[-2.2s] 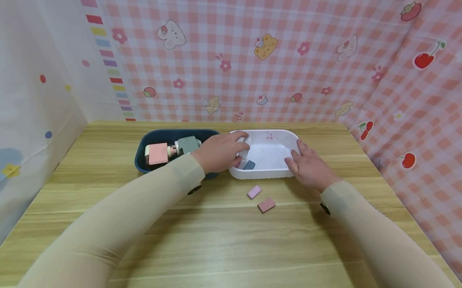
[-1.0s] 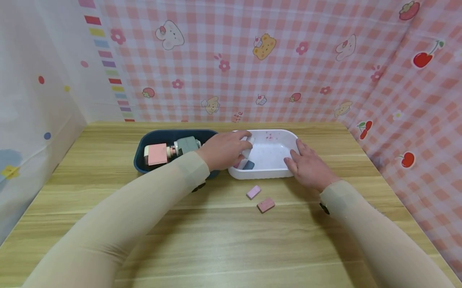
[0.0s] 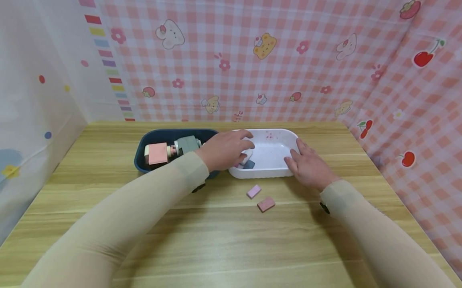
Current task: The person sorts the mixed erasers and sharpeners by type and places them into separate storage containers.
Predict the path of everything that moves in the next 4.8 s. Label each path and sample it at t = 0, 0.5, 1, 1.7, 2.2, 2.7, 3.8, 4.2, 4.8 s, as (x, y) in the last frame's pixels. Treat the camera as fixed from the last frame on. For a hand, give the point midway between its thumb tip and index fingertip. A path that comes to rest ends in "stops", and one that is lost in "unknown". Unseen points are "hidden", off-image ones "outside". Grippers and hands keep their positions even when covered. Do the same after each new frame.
left hand: (249, 153) (257, 164) (262, 182) (256, 192) (252, 193) (251, 193) (254, 197) (253, 198) (258, 193)

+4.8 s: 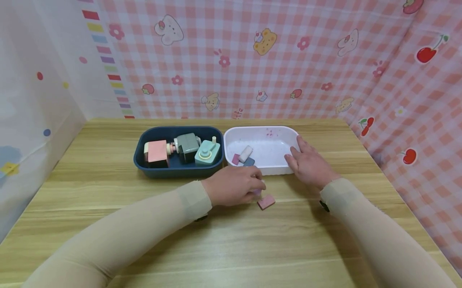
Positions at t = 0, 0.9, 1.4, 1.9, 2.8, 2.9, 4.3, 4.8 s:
light pink eraser: (256, 192) (255, 176) (252, 169) (250, 163) hidden hidden hidden (263, 158)
left hand: (258, 191) (257, 176) (255, 166) (253, 160) (250, 154) (250, 154) (247, 151) (247, 148)

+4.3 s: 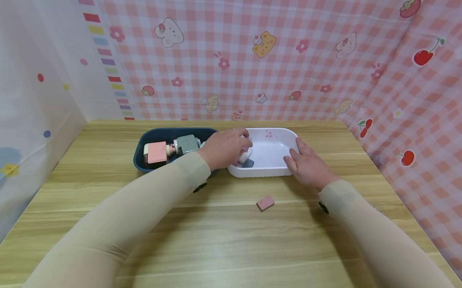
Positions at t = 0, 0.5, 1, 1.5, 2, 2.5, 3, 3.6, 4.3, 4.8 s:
left hand: (246, 152) (246, 150) (255, 158) (265, 180) (269, 200) (267, 205) (262, 204) (261, 208) stops

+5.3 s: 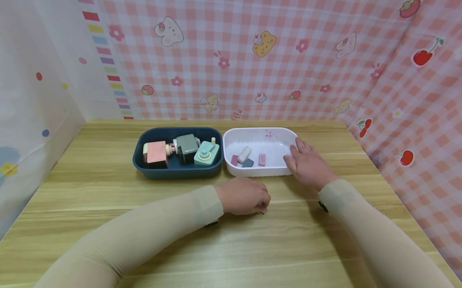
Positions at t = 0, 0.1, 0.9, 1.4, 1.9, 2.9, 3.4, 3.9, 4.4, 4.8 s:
dusty rose eraser: (261, 209) (261, 209) (263, 199) (263, 189) (262, 180) (257, 162) (257, 157) (258, 153) stops
left hand: (261, 208) (261, 207) (264, 198) (264, 191) (263, 182) (258, 164) (257, 158) (257, 155) stops

